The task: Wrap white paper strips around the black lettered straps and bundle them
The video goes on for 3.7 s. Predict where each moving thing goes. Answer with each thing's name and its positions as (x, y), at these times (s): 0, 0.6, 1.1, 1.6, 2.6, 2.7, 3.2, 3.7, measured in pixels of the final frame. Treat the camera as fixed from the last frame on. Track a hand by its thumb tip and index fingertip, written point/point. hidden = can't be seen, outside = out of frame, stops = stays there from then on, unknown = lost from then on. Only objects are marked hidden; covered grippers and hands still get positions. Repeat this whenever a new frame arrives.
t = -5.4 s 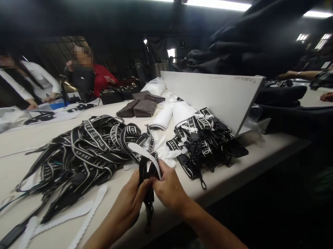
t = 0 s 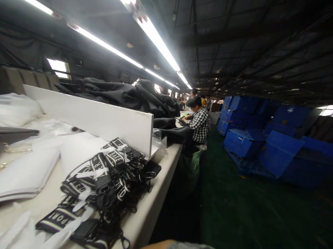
black lettered strap: hidden hidden hidden hidden hidden hidden outside (107, 132)
white paper strip: hidden hidden outside outside hidden hidden hidden (97, 138)

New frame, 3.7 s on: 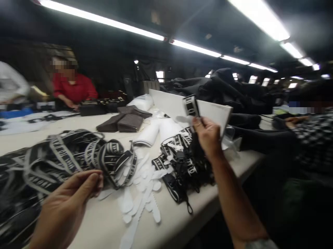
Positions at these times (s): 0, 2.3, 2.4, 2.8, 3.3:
black lettered strap: hidden hidden (6, 244) outside (64, 244)

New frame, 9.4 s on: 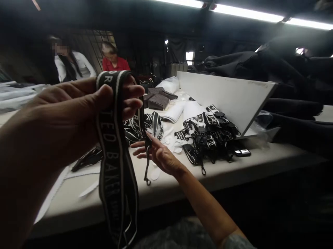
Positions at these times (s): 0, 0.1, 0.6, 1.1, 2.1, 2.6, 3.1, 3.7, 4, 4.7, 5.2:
black lettered strap: (114, 145) (119, 146) (133, 147) (131, 139) (116, 146) (148, 151) (141, 161) (130, 134) (138, 126) (136, 135) (135, 136)
white paper strip: hidden hidden hidden hidden hidden hidden hidden (176, 129) (172, 137) (155, 115) (136, 127)
right hand: (154, 149)/(139, 135) (140, 164)/(134, 138) (140, 178)/(127, 183) (142, 177)/(133, 161) (151, 139)/(148, 150) (159, 130)/(157, 126) (150, 141)/(142, 136) (170, 129)/(169, 127) (170, 140)/(175, 138) (166, 110)/(169, 115) (147, 137)/(149, 138)

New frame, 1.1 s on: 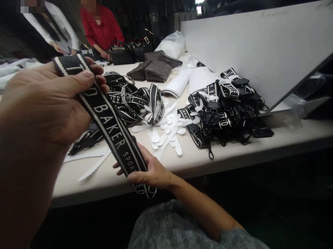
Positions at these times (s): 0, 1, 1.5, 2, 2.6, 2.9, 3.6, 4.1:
black lettered strap: (109, 124) (86, 135) (140, 138) (132, 150) (117, 115) (128, 104) (124, 117) (124, 117)
white paper strip: hidden hidden hidden hidden (177, 106) (172, 117) (145, 85) (119, 105)
right hand: (129, 174)/(122, 149) (139, 123)/(140, 135) (152, 108)/(148, 103) (137, 125)/(125, 119) (170, 106)/(170, 103) (172, 119)/(178, 117) (162, 77)/(168, 87) (140, 118)/(143, 118)

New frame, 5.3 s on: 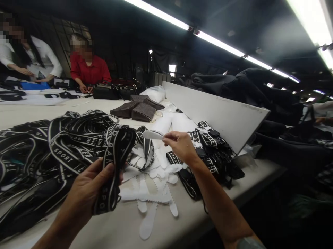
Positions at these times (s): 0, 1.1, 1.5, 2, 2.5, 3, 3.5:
black lettered strap: (114, 166) (121, 183) (124, 182) (120, 182) (107, 175) (114, 168) (121, 169)
white paper strip: (156, 136) (125, 163) (129, 160) (131, 159) (142, 152) (165, 136) (136, 182)
left hand: (119, 166)/(120, 163) (124, 168)/(131, 171) (129, 167)/(133, 175) (129, 168)/(131, 177) (116, 163)/(118, 171) (117, 165)/(116, 166) (126, 170)/(124, 167)
right hand: (162, 140)/(162, 141) (134, 167)/(134, 175) (139, 169)/(136, 177) (130, 176)/(135, 176) (150, 154)/(151, 154) (163, 143)/(162, 141) (132, 167)/(126, 165)

